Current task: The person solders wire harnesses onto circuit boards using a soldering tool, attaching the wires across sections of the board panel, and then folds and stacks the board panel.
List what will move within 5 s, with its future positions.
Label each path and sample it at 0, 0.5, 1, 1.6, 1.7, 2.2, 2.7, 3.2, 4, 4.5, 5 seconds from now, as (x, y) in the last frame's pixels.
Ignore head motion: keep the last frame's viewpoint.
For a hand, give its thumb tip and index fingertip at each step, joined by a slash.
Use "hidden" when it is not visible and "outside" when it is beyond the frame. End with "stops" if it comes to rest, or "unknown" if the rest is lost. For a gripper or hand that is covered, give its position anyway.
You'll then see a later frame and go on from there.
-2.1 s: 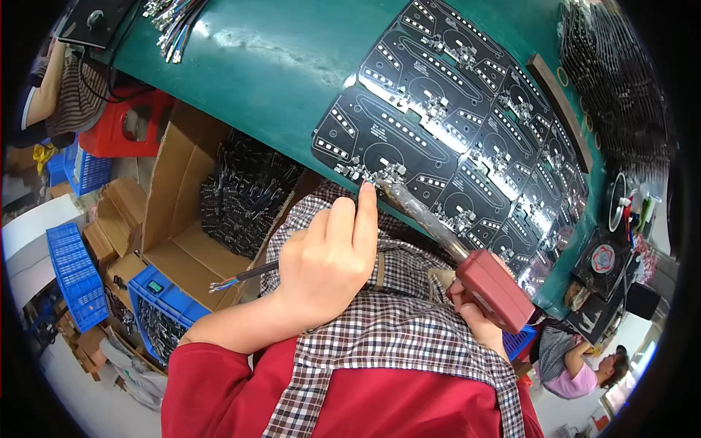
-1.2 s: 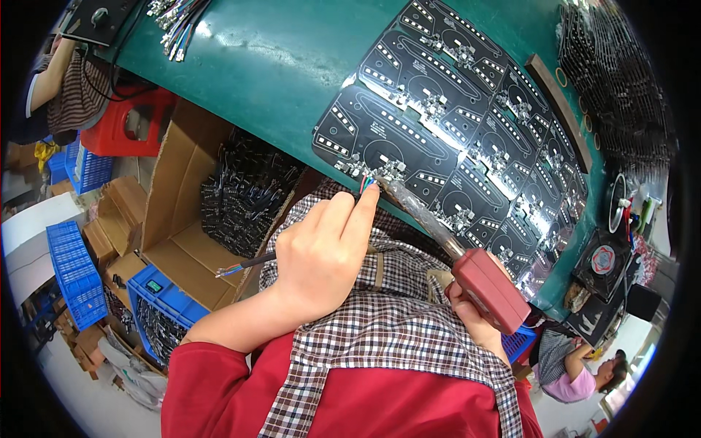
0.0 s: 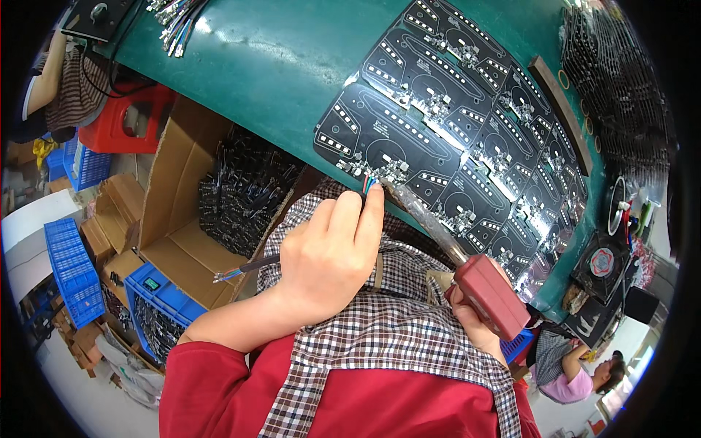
red soldering gun: (478, 281) (486, 278) (478, 276) (560, 277) (596, 280) (632, 202) (638, 251) (621, 313) (609, 314) (607, 236) (562, 171)
long dark metal bar: (563, 112) (563, 112) (563, 112) (563, 112) (563, 112) (563, 112) (563, 112) (563, 124) (529, 97) (522, 85) (522, 85)
black-sleeved wire harness: (275, 258) (274, 262) (276, 263) (246, 246) (254, 242) (292, 226) stops
black-sleeved wire harness: hidden hidden hidden hidden hidden hidden hidden (489, 2) (474, 50) (340, 107) (276, 197)
left hand: (357, 225)/(373, 189) (351, 228)/(369, 185) (354, 228)/(367, 184) (330, 222)/(350, 177) (330, 214)/(348, 178) outside unknown
right hand: (437, 313)/(471, 261) (448, 300)/(456, 279) (442, 300)/(465, 262) (541, 310)/(537, 262) (576, 312)/(585, 263) (625, 236)/(623, 190) (621, 297)/(619, 244) (601, 339)/(614, 302) (589, 340)/(604, 302) (599, 284)/(586, 230) (554, 220)/(534, 171)

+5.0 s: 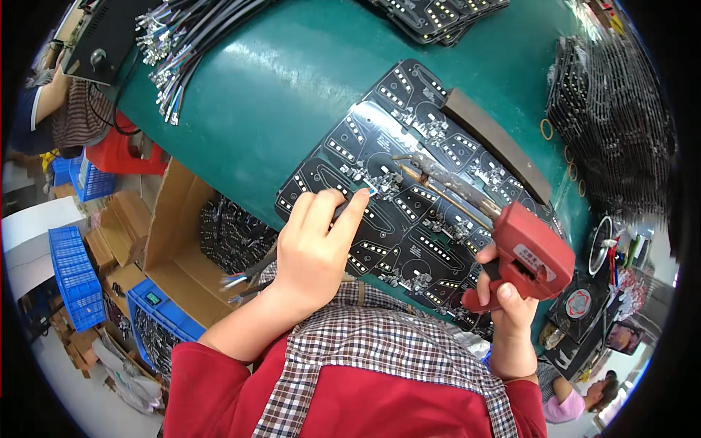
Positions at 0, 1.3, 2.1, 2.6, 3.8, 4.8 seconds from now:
red soldering gun: (520, 239) (482, 265) (481, 278) (487, 285) (478, 288) (477, 281)
left hand: (337, 222)/(362, 192) (346, 228)/(360, 188) (345, 232)/(360, 190) (350, 230)/(365, 196) (355, 232)/(368, 196) (349, 232)/(364, 191)
right hand: (502, 287)/(496, 234) (459, 307)/(466, 252) (446, 320)/(459, 279) (449, 325)/(464, 279) (438, 328)/(447, 298) (438, 321)/(458, 270)

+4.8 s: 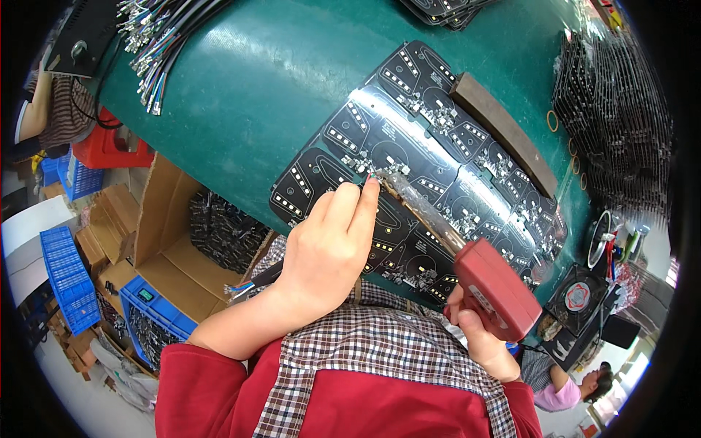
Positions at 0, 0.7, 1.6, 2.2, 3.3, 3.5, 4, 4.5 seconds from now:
red soldering gun: (483, 274) (539, 270) (592, 162) (541, 198) (532, 210) (526, 215) (534, 212) (526, 209)
black-sleeved wire harness: (276, 270) (269, 275) (312, 248) hidden hidden hidden hidden hidden
left hand: (353, 224)/(369, 181) (350, 225)/(363, 176) outside (394, 156)/(411, 129) (387, 163)/(412, 126) stops
right hand: (445, 316)/(463, 262) (514, 319)/(517, 257) (593, 201)/(580, 157) (528, 233)/(521, 193) (512, 253)/(512, 203) (500, 258)/(509, 204) (520, 248)/(518, 200) (504, 253)/(505, 209)

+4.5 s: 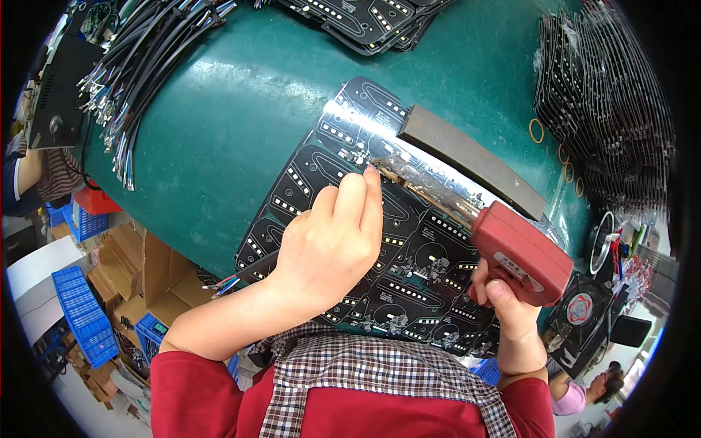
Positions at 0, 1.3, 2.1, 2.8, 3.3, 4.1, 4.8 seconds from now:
red soldering gun: (505, 241) (506, 252) (504, 263) (496, 259) (508, 255) (507, 247) (499, 241)
left hand: (352, 212)/(364, 172) (354, 211)/(366, 176) (349, 216)/(372, 173) (355, 216)/(376, 177) (357, 212)/(376, 175) (367, 205)/(371, 175) (365, 203)/(366, 171)
right hand: (478, 291)/(483, 240) (476, 304)/(489, 240) (473, 313)/(495, 241) (470, 297)/(482, 257) (479, 307)/(489, 252) (479, 297)/(485, 244) (477, 292)/(480, 236)

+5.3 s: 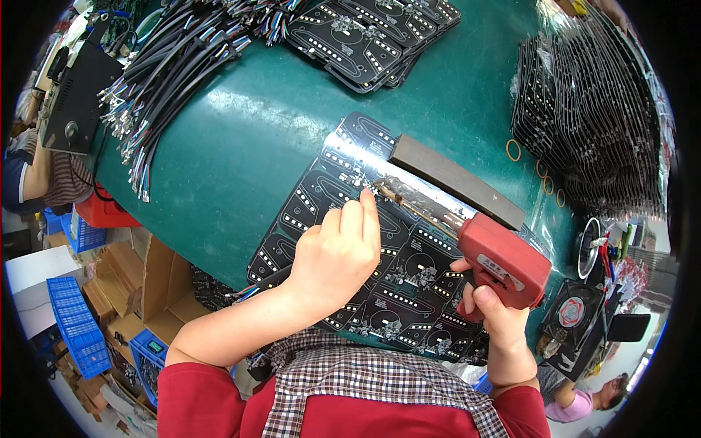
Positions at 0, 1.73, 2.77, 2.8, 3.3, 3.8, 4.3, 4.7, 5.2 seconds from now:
red soldering gun: (489, 247) (481, 244) (539, 332) (538, 336) (510, 360) (493, 360) (470, 367) (455, 364) (452, 361)
black-sleeved wire harness: (284, 274) hidden (306, 280) stops
right hand: (472, 293)/(471, 246) (465, 287)/(465, 241) (531, 355)/(519, 335) (530, 358)/(520, 337) (488, 383)/(493, 352) (466, 387)/(478, 348) (447, 394)/(455, 352) (439, 394)/(438, 354) (439, 388)/(436, 357)

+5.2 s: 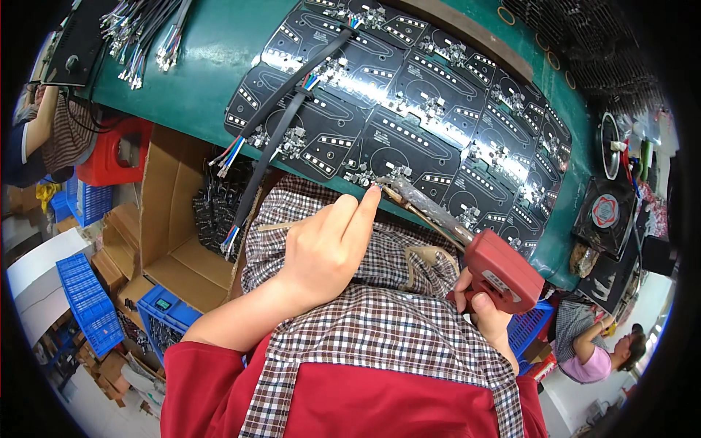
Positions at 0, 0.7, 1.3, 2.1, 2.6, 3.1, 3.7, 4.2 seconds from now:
red soldering gun: (489, 260) (488, 264) (490, 262) (489, 263) (486, 266) (477, 271) (474, 277) (529, 246)
black-sleeved wire harness: (369, 191) (372, 192) (370, 199) (373, 196) (372, 198) (373, 200) (380, 200) (344, 274)
left hand: (355, 216)/(372, 189) (355, 216)/(374, 189) (351, 218)/(372, 190) (355, 217)/(373, 192) (354, 226)/(371, 190) (355, 227)/(374, 189) (358, 227)/(380, 190) (348, 126)/(332, 108)
right hand: (476, 297)/(467, 260) (472, 298)/(470, 254) (474, 300)/(473, 251) (458, 298)/(471, 248) (451, 299)/(464, 263) (449, 301)/(469, 258) (449, 295)/(471, 253) (519, 276)/(516, 236)

